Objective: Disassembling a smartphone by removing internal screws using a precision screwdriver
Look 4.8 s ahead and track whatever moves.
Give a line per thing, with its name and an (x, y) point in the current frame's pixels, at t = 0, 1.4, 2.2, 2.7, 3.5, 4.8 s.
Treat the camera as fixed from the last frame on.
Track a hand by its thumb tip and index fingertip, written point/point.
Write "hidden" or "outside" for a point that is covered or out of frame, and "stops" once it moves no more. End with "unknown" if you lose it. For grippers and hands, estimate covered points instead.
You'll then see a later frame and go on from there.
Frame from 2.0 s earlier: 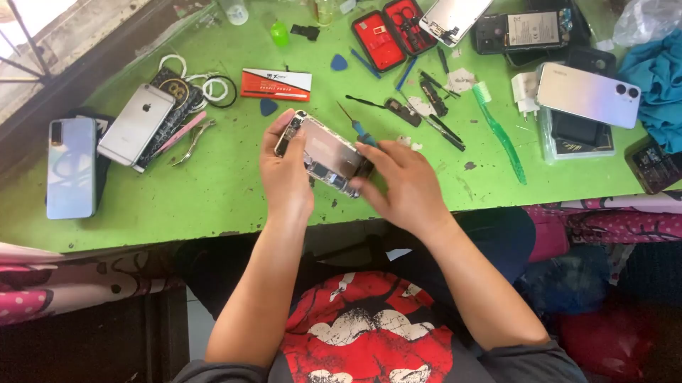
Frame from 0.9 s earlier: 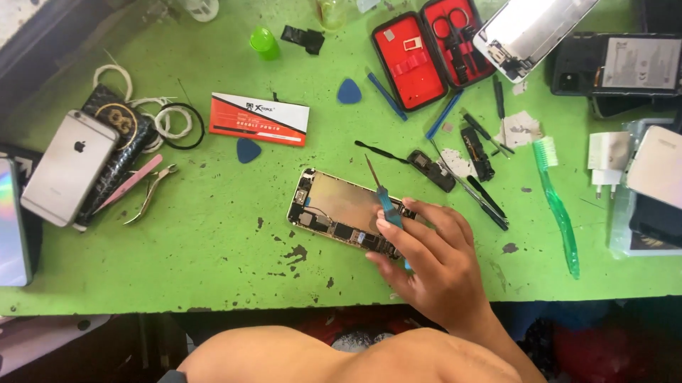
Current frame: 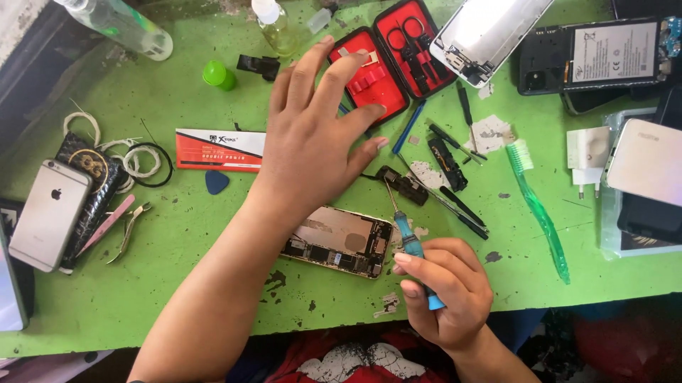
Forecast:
blue precision screwdriver: (412, 247) (513, 100) (477, 100) (493, 94) (548, 51) (511, 99)
left hand: (391, 136)/(377, 112) (386, 150)/(371, 101) (386, 142)/(366, 96) (390, 143)/(375, 108) (369, 109)/(368, 111) (382, 174)/(376, 171)
right hand: (407, 284)/(401, 261) (484, 92)/(500, 82) (458, 105)/(462, 90) (494, 92)/(476, 76) (517, 60)/outside (465, 108)/(627, 70)

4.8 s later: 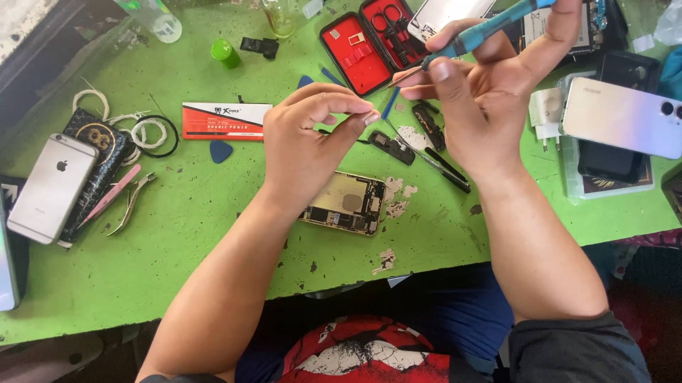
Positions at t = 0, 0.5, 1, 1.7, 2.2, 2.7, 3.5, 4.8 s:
blue precision screwdriver: (474, 37) (463, 51) (429, 84) (398, 144) (381, 154) (385, 139) (416, 110) (543, 44)
left hand: (375, 116)/(371, 110) (374, 115)/(370, 114) (355, 100)/(351, 98) (340, 90)/(335, 88) (330, 83)/(324, 84) (325, 83)/(319, 84) (333, 85)/(327, 85) (347, 97)/(343, 94)
right hand: (440, 56)/outside (417, 75)/(546, 10) (440, 105)/(405, 79) (384, 147)/(378, 142) (388, 147)/(393, 144) (387, 142)/(395, 131) (404, 124)/(407, 117) (598, 33)/(518, 30)

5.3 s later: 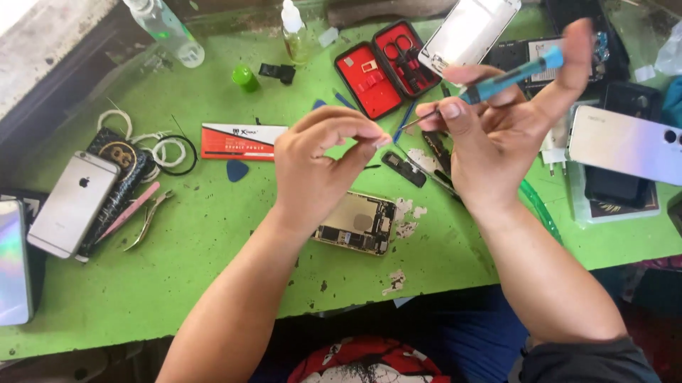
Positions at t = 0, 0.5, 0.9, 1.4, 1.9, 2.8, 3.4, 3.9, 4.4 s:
opened smartphone chassis: (347, 221) (347, 221) (347, 221) (347, 221) (347, 221) (340, 232) (338, 231) (338, 235) (299, 249)
blue precision screwdriver: (485, 89) (488, 111) (487, 116) (483, 114) (482, 111) (399, 150) (388, 154) (401, 147) (437, 123)
left hand: (383, 139)/(383, 136) (391, 148)/(386, 141) (393, 149)/(388, 142) (390, 142)/(386, 141) (374, 140)/(369, 103) (307, 259)/(287, 209) (308, 258)/(285, 205) (309, 262)/(280, 209) (304, 285)/(267, 208)
right hand: (449, 97)/(575, 41) (459, 113)/(555, 79) (454, 117)/(556, 85) (449, 116)/(547, 89) (453, 104)/(548, 86) (380, 151)/(432, 118) (372, 157)/(416, 119) (383, 146)/(436, 110) (426, 120)/(484, 75)

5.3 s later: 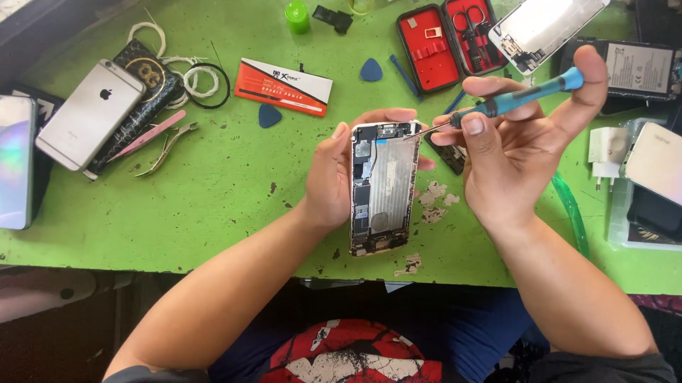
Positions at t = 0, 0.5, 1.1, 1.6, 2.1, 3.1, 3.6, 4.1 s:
blue precision screwdriver: (496, 105) (491, 111) (490, 111) (488, 126) (488, 127) (484, 136) (484, 138) (477, 135)
left hand: (347, 121)/(410, 118) (359, 139)/(415, 117) (363, 141)/(418, 125) (368, 138)/(411, 127) (370, 137)/(411, 129) (370, 132)/(408, 123) (372, 131)/(416, 125) (374, 127)/(411, 126)
right hand: (472, 112)/(579, 63) (456, 126)/(584, 72) (461, 121)/(588, 76) (454, 130)/(597, 112) (451, 130)/(583, 117) (486, 142)/(575, 138) (490, 142)/(525, 129) (487, 137)/(514, 134)

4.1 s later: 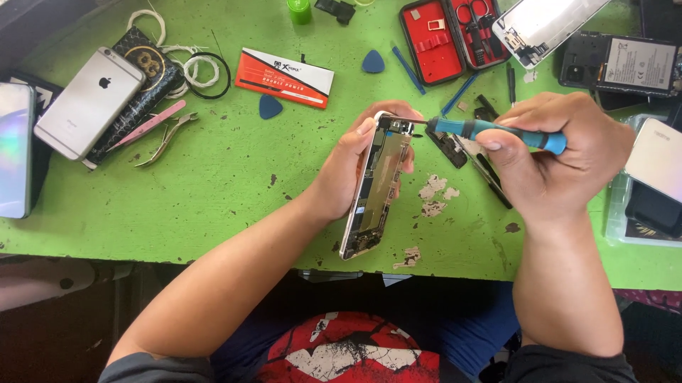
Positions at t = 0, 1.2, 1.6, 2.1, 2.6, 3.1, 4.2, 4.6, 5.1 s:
opened smartphone chassis: (375, 186) (364, 177) (347, 198) (357, 184) stops
blue precision screwdriver: (480, 130) (478, 112) (476, 110) (486, 113) (466, 107) (485, 108) (518, 124) (515, 120) (513, 119)
left hand: (376, 120)/(413, 120) (345, 106)/(376, 112) (376, 155)/(363, 131) (407, 187)/(397, 155) (382, 107)/(384, 84) (379, 115)/(381, 103) (403, 143)/(396, 135) (412, 146)/(402, 134) (414, 152)/(398, 129)
right hand: (490, 131)/(516, 129) (496, 106)/(497, 112) (493, 101)/(494, 113) (500, 105)/(505, 114) (482, 110)/(494, 101) (487, 118)/(504, 101) (485, 121)/(646, 94) (482, 123)/(621, 87) (483, 120)/(617, 80)

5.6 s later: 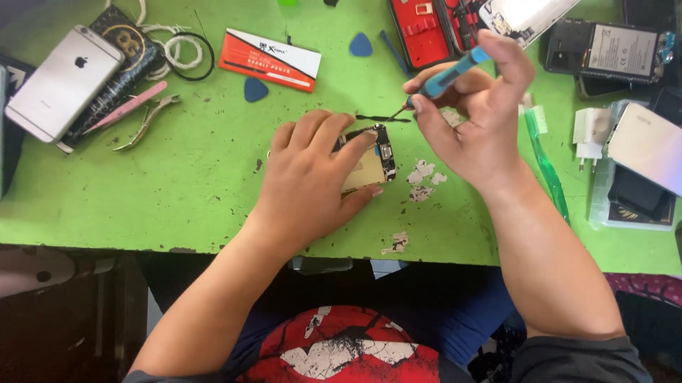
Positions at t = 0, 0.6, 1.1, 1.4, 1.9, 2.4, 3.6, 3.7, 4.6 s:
blue precision screwdriver: (439, 82) (417, 95) (414, 94) (413, 94) (406, 101) stops
right hand: (414, 97)/(476, 47) (399, 112)/(441, 67) (399, 111)/(437, 65) (398, 109)/(434, 64) (396, 114)/(423, 70) (419, 99)/(433, 63) (395, 111)/(423, 61) (416, 96)/(426, 65) (415, 92)/(430, 62)

